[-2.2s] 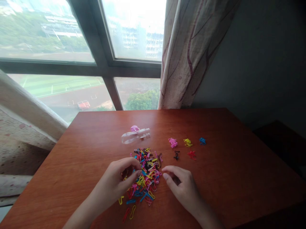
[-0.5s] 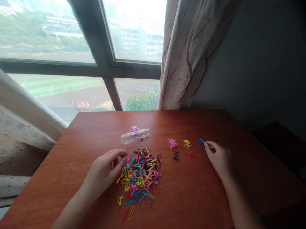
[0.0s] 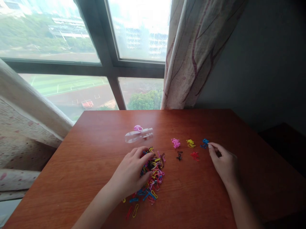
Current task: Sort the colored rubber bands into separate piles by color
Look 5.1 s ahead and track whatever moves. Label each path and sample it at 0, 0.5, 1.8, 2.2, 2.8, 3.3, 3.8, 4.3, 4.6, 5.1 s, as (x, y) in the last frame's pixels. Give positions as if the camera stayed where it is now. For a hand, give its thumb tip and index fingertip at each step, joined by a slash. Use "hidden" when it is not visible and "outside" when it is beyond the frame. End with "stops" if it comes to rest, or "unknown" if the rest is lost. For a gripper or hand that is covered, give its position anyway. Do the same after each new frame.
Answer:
black rubber band: hidden hidden (148, 152) (147, 153) (178, 154) (176, 157) (176, 157) (176, 157) hidden hidden
blue rubber band: hidden hidden hidden hidden hidden hidden (151, 195) (151, 193) (190, 153) (205, 146)
left hand: (151, 171)/(156, 156) (142, 167)/(149, 167) (145, 153)/(145, 154) (144, 152)/(149, 154) (172, 154)/(175, 155) (164, 154)/(168, 154) (147, 151)/(148, 152) (143, 155)/(145, 155) stops
right hand: (210, 146)/(208, 145) (180, 163)/(175, 164) (175, 168)/(170, 169) (171, 172)/(167, 175) (170, 181)/(164, 182) (170, 181)/(164, 183) (159, 199)/(156, 205) (160, 195)/(158, 202) (194, 158)/(193, 160) (209, 147)/(208, 148)

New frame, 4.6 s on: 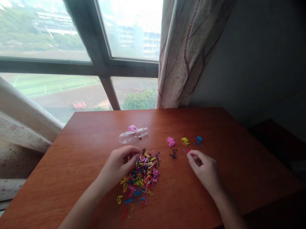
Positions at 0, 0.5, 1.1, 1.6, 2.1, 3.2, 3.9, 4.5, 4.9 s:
blue rubber band: (185, 151) (199, 143) hidden hidden hidden hidden hidden hidden hidden
left hand: (138, 156)/(141, 156) (139, 155)/(140, 156) (129, 171)/(131, 171) (133, 177)/(137, 174) (131, 175)/(135, 173) (132, 173)/(134, 174) (176, 155)/(178, 155) (167, 153)/(172, 152) (140, 159)/(141, 158)
right hand: (189, 156)/(187, 157) (202, 145)/(202, 146) (198, 147)/(197, 148) (166, 177)/(162, 181) (165, 177)/(162, 181) (165, 177)/(162, 180) (165, 176)/(160, 179) (165, 177)/(161, 181) (158, 186)/(154, 188)

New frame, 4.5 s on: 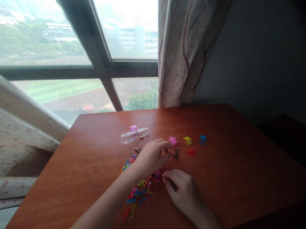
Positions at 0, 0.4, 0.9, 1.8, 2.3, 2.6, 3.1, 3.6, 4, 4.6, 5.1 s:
black rubber band: hidden hidden (151, 182) (191, 148) (203, 143) (198, 144) (177, 155) hidden hidden hidden hidden
yellow rubber band: hidden hidden hidden hidden hidden hidden hidden hidden hidden (141, 181) (149, 175)
left hand: (168, 153)/(173, 152) (140, 159)/(142, 159) (139, 162)/(141, 162) (137, 161)/(140, 162) (136, 161)/(139, 161) (137, 160)/(139, 162) (136, 161)/(139, 161) (135, 166)/(141, 163) (138, 174)/(145, 172) (136, 169)/(141, 168) (136, 168)/(142, 168)
right hand: (167, 178)/(163, 181) (159, 187)/(155, 188) (153, 184)/(152, 187) (194, 150)/(194, 149) (206, 142)/(207, 143) (200, 145)/(201, 145) (182, 157)/(180, 155) (164, 175)/(161, 177) (158, 181)/(155, 183) (145, 182)/(145, 187) (154, 176)/(152, 178)

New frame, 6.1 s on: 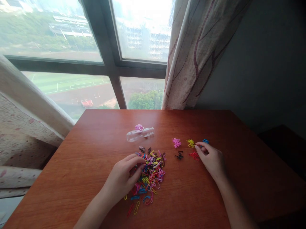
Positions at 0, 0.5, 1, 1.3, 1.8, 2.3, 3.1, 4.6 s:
pink rubber band: hidden hidden hidden (138, 186) (145, 180) (141, 180) (154, 166) hidden
left hand: (141, 165)/(146, 166) (137, 163)/(140, 164) (135, 187)/(140, 182) (136, 188)/(142, 187) (140, 181)/(145, 183) (135, 182)/(139, 183) (147, 168)/(147, 170) (141, 162)/(145, 161)
right hand: (196, 146)/(196, 146) (175, 172)/(171, 173) (173, 173)/(169, 176) stops

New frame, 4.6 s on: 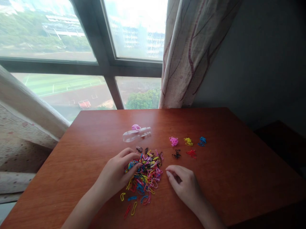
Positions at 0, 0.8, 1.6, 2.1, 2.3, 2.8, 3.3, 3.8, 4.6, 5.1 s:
red rubber band: hidden hidden (156, 177) (160, 175) (164, 173) (167, 170) (189, 156) (191, 153) hidden hidden
pink rubber band: hidden hidden hidden hidden hidden hidden hidden hidden (136, 170) (156, 153)
left hand: (138, 163)/(142, 161) (143, 168)/(148, 167) (134, 160)/(138, 160) (131, 159)/(134, 160) (131, 160)/(134, 160) (146, 153)/(147, 153) (143, 156)/(145, 157) (132, 162)/(135, 162) (129, 174)/(134, 175) (152, 153)/(153, 155)
right hand: (170, 173)/(166, 174) (159, 179)/(155, 176) (158, 179)/(157, 181) (164, 177)/(162, 181) (168, 174)/(166, 177) (172, 171)/(170, 174) (192, 159)/(190, 160) (195, 155)/(193, 155) (181, 166)/(177, 166) (180, 166)/(177, 166)

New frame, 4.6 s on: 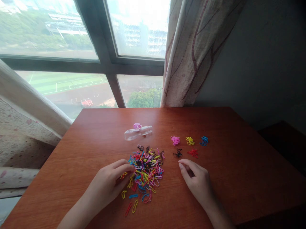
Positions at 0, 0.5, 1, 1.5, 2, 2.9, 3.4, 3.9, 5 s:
pink rubber band: (137, 169) (157, 152) (176, 139) hidden hidden hidden hidden hidden hidden
black rubber band: hidden hidden hidden hidden hidden hidden (162, 178) (163, 173) (176, 156)
left hand: (130, 173)/(135, 173) (153, 152)/(154, 154) (174, 140)/(176, 139) (146, 149)/(150, 150) (134, 159)/(137, 158) (134, 160)/(138, 158) (134, 160)/(139, 158) (134, 160)/(138, 158) (135, 162)/(140, 162)
right hand: (182, 165)/(178, 165) (181, 165)/(178, 165) (181, 165)/(178, 164) (181, 166)/(177, 165) (164, 178)/(161, 178) (165, 175)/(163, 179) (164, 178)/(163, 182) (166, 172)/(166, 178) (176, 166)/(172, 168)

